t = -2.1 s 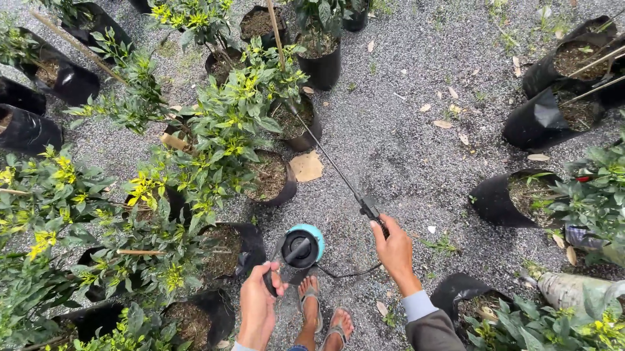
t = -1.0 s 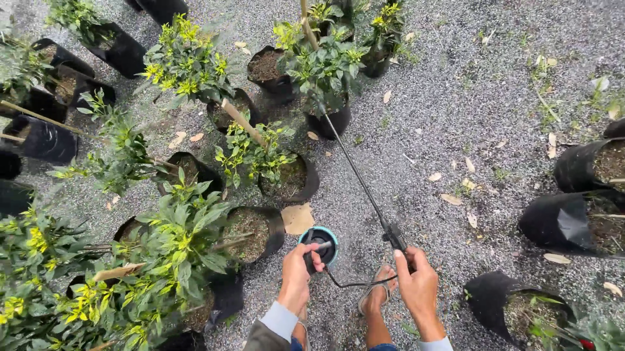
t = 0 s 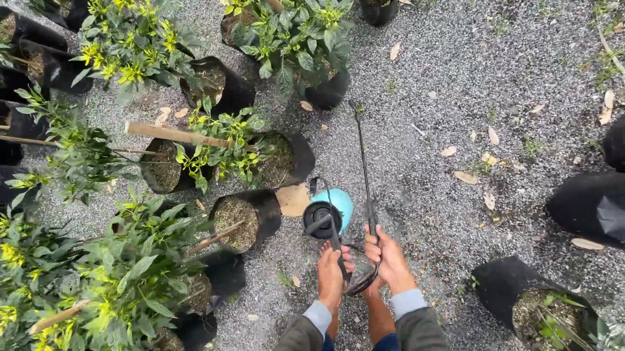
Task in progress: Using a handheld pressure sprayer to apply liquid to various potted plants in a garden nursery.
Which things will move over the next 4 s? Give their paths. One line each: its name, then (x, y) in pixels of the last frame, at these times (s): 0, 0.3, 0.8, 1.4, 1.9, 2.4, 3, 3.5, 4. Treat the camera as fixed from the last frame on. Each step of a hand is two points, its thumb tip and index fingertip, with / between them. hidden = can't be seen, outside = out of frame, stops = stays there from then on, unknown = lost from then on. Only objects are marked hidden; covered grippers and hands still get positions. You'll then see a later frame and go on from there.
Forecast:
teal pressure sprayer tank: (328, 214) (328, 213) (326, 212) (324, 209) (326, 208) (323, 209) (327, 199) (326, 207) (322, 207)
black spray wand: (367, 187) (358, 174) (366, 186) (359, 184) (371, 174) (346, 175) (353, 163) (354, 167) (352, 169)
left hand: (337, 251)/(348, 251) (330, 240)/(335, 233) (355, 244)/(360, 240) (360, 230)/(367, 227) (327, 217)/(322, 219) (325, 237)/(311, 252) (324, 222)/(317, 235) (327, 236)/(318, 248) (326, 216)/(322, 226)
right hand: (376, 227)/(366, 228) (371, 212)/(359, 220) (384, 217)/(370, 246) (377, 215)/(366, 235) (347, 224)/(355, 232) (338, 223)/(355, 226) (341, 214)/(350, 219) (341, 219)/(345, 224) (337, 219)/(348, 224)

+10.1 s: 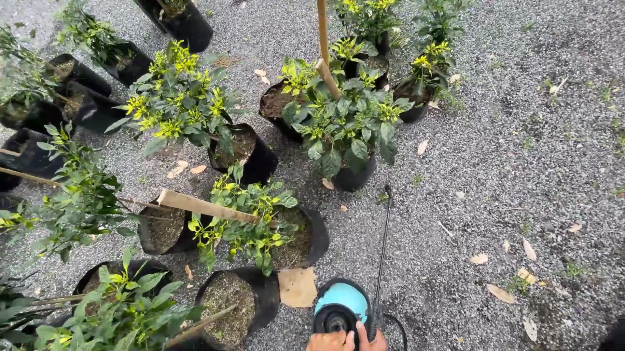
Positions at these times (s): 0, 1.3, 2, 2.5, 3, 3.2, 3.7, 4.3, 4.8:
teal pressure sprayer tank: (341, 308) (346, 311) (334, 310) (336, 318) (346, 313) (339, 309) (343, 322) outside outside
black spray wand: (381, 263) (385, 259) (375, 261) (378, 260) (392, 259) (387, 259) (401, 267) (394, 349) outside
left hand: (350, 329)/(340, 343) (349, 329)/(335, 342) (353, 323)/(340, 332) (355, 346)/outside (354, 331)/(340, 342) (353, 329)/(340, 337) (356, 327)/(346, 327) outside outside
right hand: (350, 326)/(356, 322) (358, 315)/(367, 324) (360, 313)/(363, 322) (363, 319)/(364, 328) (363, 320)/(363, 331) (361, 317)/(364, 328) (367, 331)/(366, 345) outside outside

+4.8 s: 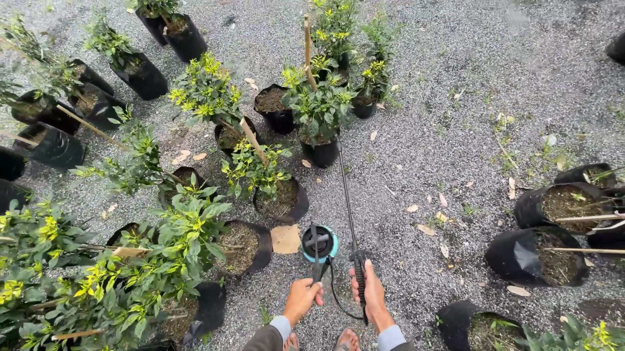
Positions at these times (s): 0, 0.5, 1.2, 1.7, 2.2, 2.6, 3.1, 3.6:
teal pressure sprayer tank: (318, 244) (314, 234) (323, 219) (355, 183) (371, 138) (390, 101) (410, 72) (426, 55)
black spray wand: (350, 214) (348, 191) (393, 163) (391, 155) (399, 117) (440, 108) (437, 78) (450, 58)
left hand: (321, 282)/(319, 294) (322, 253)/(323, 263) (313, 216)/(319, 221) (318, 180)/(329, 184) (340, 155)/(346, 159) (361, 115)/(369, 115) (394, 86)/(402, 87) (406, 67)/(414, 67)
right hand: (366, 262)/(349, 274) (366, 244)/(352, 255) (413, 205)/(409, 223) (417, 180)/(410, 187) (426, 140)/(428, 146) (448, 124)/(442, 130) (458, 98)/(454, 102) (482, 69)/(477, 76)

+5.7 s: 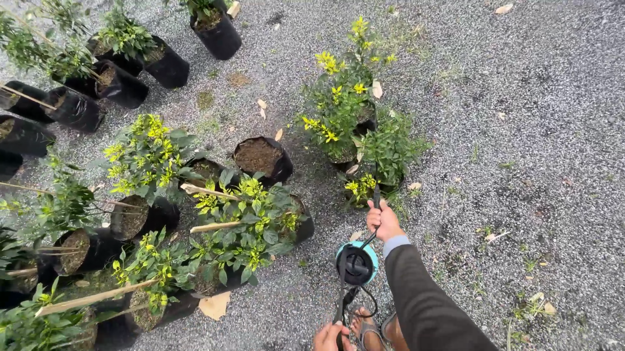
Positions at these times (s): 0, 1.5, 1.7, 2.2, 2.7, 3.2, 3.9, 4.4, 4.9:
teal pressure sprayer tank: (356, 263) (373, 248) (376, 248) (394, 295) outside outside outside outside outside
black spray wand: (377, 180) (461, 22) (480, 58) (459, 181) outside outside outside outside outside
left hand: (341, 319)/(350, 333) (372, 306)/(389, 311) (393, 313)/(401, 310) (401, 330)/(417, 331) outside outside outside outside outside
right hand: (382, 199)/(369, 201) (499, 54)/(510, 67) (527, 77)/(531, 90) (535, 193)/(550, 202) outside outside outside (507, 346)/(522, 338) outside/(499, 349)

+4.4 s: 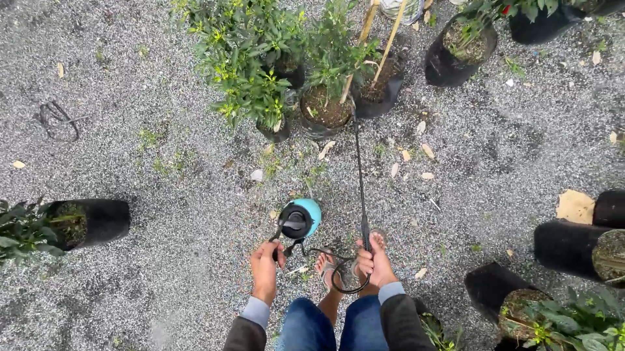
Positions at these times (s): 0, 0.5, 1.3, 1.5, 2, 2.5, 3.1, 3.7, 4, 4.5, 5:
teal pressure sprayer tank: (300, 218) (298, 221) (294, 218) (288, 216) (288, 201) (289, 170) (291, 160) (289, 161) (284, 165) (275, 174) (281, 180)
black spray wand: (361, 190) (354, 180) (315, 176) (302, 169) (318, 127) (316, 120) (306, 103) (318, 116) (296, 70) (320, 99) (351, 195)
left hand: (276, 241)/(282, 250) (276, 251)/(287, 258) (275, 263)/(287, 269) (272, 267)/(284, 271) (263, 231)/(276, 236) (260, 214)/(273, 217) (278, 208)/(288, 212) (286, 202)/(296, 205) (285, 200)/(296, 203) (276, 215)/(285, 216) (279, 219)/(290, 222)
right hand: (370, 235)/(359, 243) (368, 219)/(374, 231) (339, 206)/(343, 210) (320, 194)/(329, 192) (332, 153)/(323, 160) (334, 139)/(328, 151) (324, 126)/(316, 133) (339, 142)/(330, 152) (320, 107)/(325, 115) (333, 122)/(336, 123) (365, 220)/(370, 215)

